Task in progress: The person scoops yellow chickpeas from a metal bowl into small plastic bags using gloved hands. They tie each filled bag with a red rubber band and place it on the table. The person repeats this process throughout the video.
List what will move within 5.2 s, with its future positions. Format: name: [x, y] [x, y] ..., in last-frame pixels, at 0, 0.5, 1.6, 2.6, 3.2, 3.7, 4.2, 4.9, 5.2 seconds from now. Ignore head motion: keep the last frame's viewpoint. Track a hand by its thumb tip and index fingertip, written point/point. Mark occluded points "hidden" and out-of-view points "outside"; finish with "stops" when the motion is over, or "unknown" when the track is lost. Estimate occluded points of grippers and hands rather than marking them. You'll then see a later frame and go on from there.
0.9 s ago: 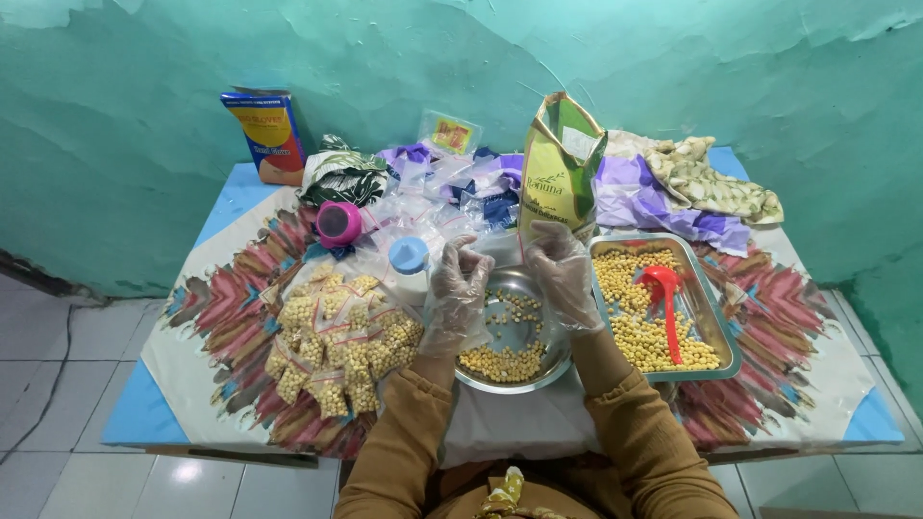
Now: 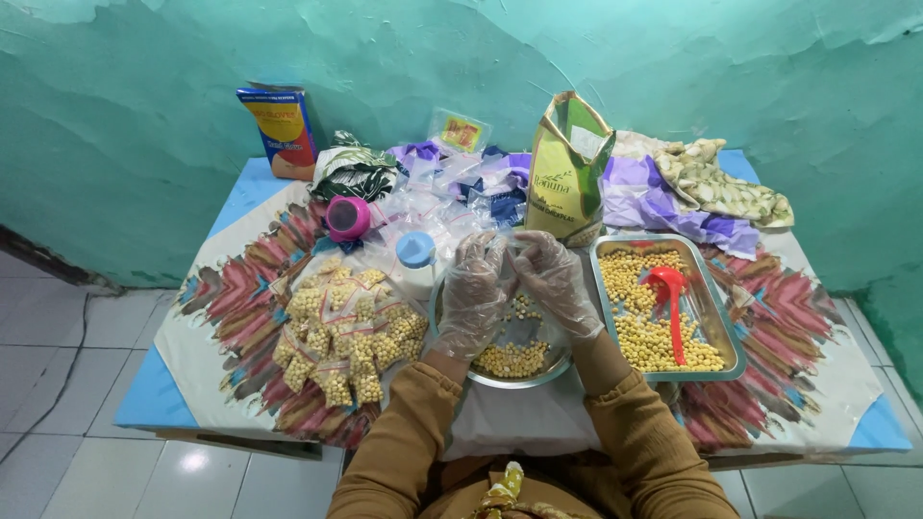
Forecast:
small clear plastic bag: [508, 255] [504, 261] [491, 274] [475, 276] [489, 287] stops
left hand: [523, 277]/[505, 236] [517, 275]/[495, 242] [514, 280]/[488, 253] [498, 276]/[475, 255] [507, 287]/[488, 260] [522, 293]/[506, 271] [519, 293]/[499, 268] [518, 292]/[505, 267] [526, 283]/[518, 278]
right hand: [513, 263]/[510, 237] [514, 256]/[505, 258] [514, 277]/[512, 266] [498, 365]/[510, 314] [517, 305]/[514, 298] [503, 279]/[493, 272] [506, 271]/[489, 262] [494, 280]/[500, 257] [506, 281]/[507, 261]

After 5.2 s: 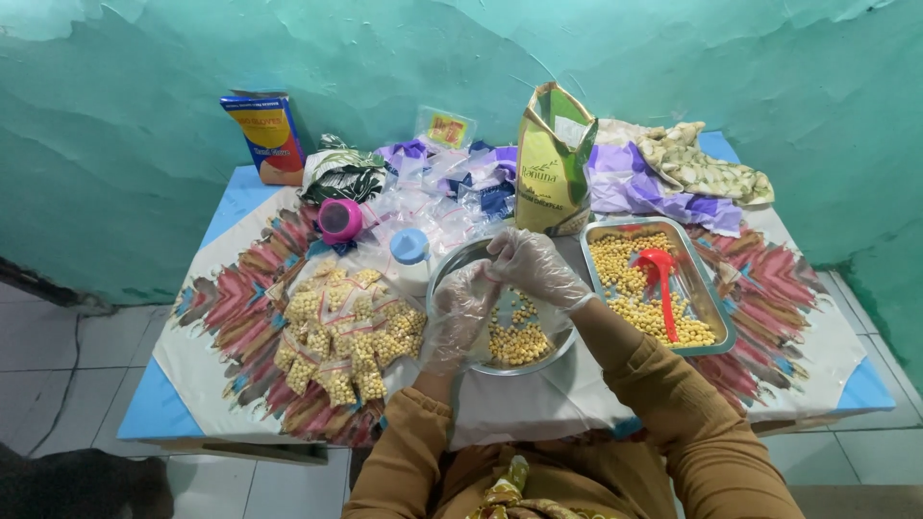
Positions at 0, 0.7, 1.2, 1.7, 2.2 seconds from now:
left hand: [510, 275]/[503, 271] [502, 273]/[483, 248] [501, 276]/[488, 260] stops
right hand: [491, 275]/[492, 254] [513, 349]/[508, 324] [518, 301]/[511, 300] [500, 276]/[482, 264] [496, 263]/[479, 253]

